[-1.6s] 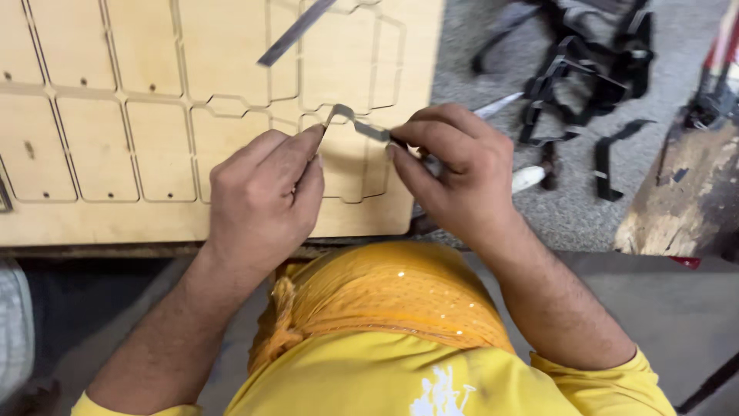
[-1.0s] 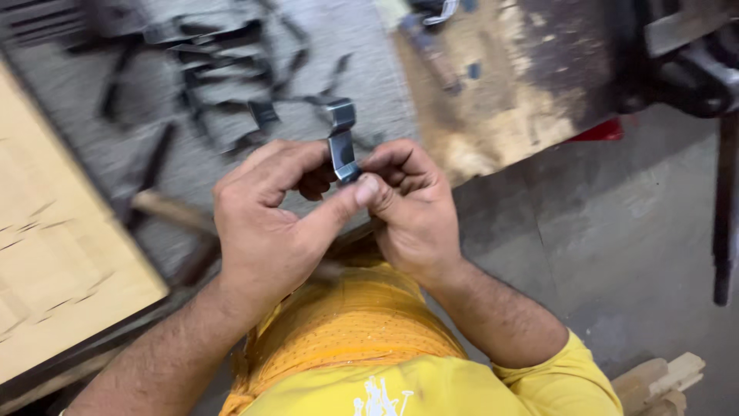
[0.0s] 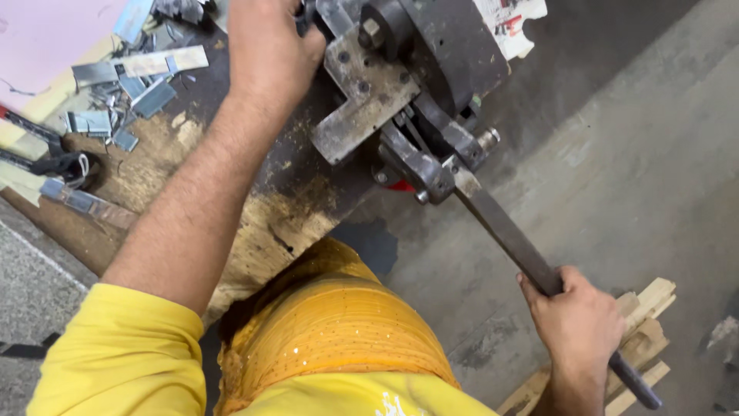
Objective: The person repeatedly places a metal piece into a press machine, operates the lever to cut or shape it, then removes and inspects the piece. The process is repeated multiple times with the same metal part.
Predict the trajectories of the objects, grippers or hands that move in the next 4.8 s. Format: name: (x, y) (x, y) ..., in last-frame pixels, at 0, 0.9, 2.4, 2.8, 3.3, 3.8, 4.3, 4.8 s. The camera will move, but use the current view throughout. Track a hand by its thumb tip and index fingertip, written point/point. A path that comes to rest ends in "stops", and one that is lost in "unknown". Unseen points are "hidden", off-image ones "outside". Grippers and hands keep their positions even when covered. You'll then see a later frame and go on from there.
bent steel strip: (306, 16) (310, 15) (4, 409) outside outside outside outside outside
long steel press lever: (551, 283) (517, 268) (394, 324) stops
left hand: (310, 31)/(306, 3) (304, 32)/(310, 0) outside outside outside outside outside outside
right hand: (519, 279)/(549, 284) (500, 267)/(515, 268) (93, 386)/(85, 369) outside/(52, 402) outside outside outside outside

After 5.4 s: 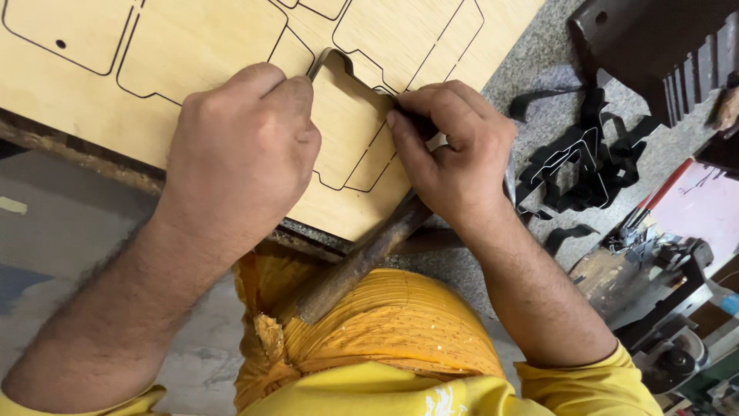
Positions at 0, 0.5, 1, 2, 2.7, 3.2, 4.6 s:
bent steel strip: (345, 66) (349, 65) (607, 281) (672, 313) (671, 307) (696, 354) (384, 53)
left hand: (303, 118)/(299, 109) (299, 113)/(298, 112) (572, 301)/(605, 290) (670, 307)/(672, 307) (667, 300)/(671, 302) (713, 352)/(720, 353) (329, 60)/(343, 48)
right hand: (398, 110)/(405, 102) (403, 109)/(412, 102) (597, 293)/(615, 296) outside outside/(536, 414) (582, 414)/outside (432, 89)/(437, 78)

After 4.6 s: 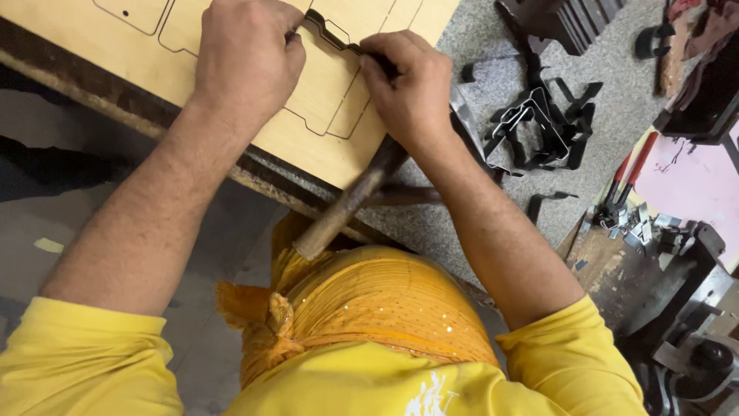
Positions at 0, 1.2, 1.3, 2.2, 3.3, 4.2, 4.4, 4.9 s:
bent steel strip: (323, 30) (320, 36) (319, 35) (319, 38) (678, 321) (687, 300) stops
left hand: (284, 40)/(293, 30) (287, 46)/(298, 32) (284, 46)/(298, 31) (287, 45)/(298, 28) (662, 346)/(673, 312) (667, 310)/(695, 297) (670, 307)/(696, 297) (668, 302)/(696, 297)
right hand: (366, 57)/(367, 46) (366, 64)/(365, 51) (367, 66)/(366, 52) (366, 71)/(370, 61) (683, 365)/(712, 374) outside outside outside

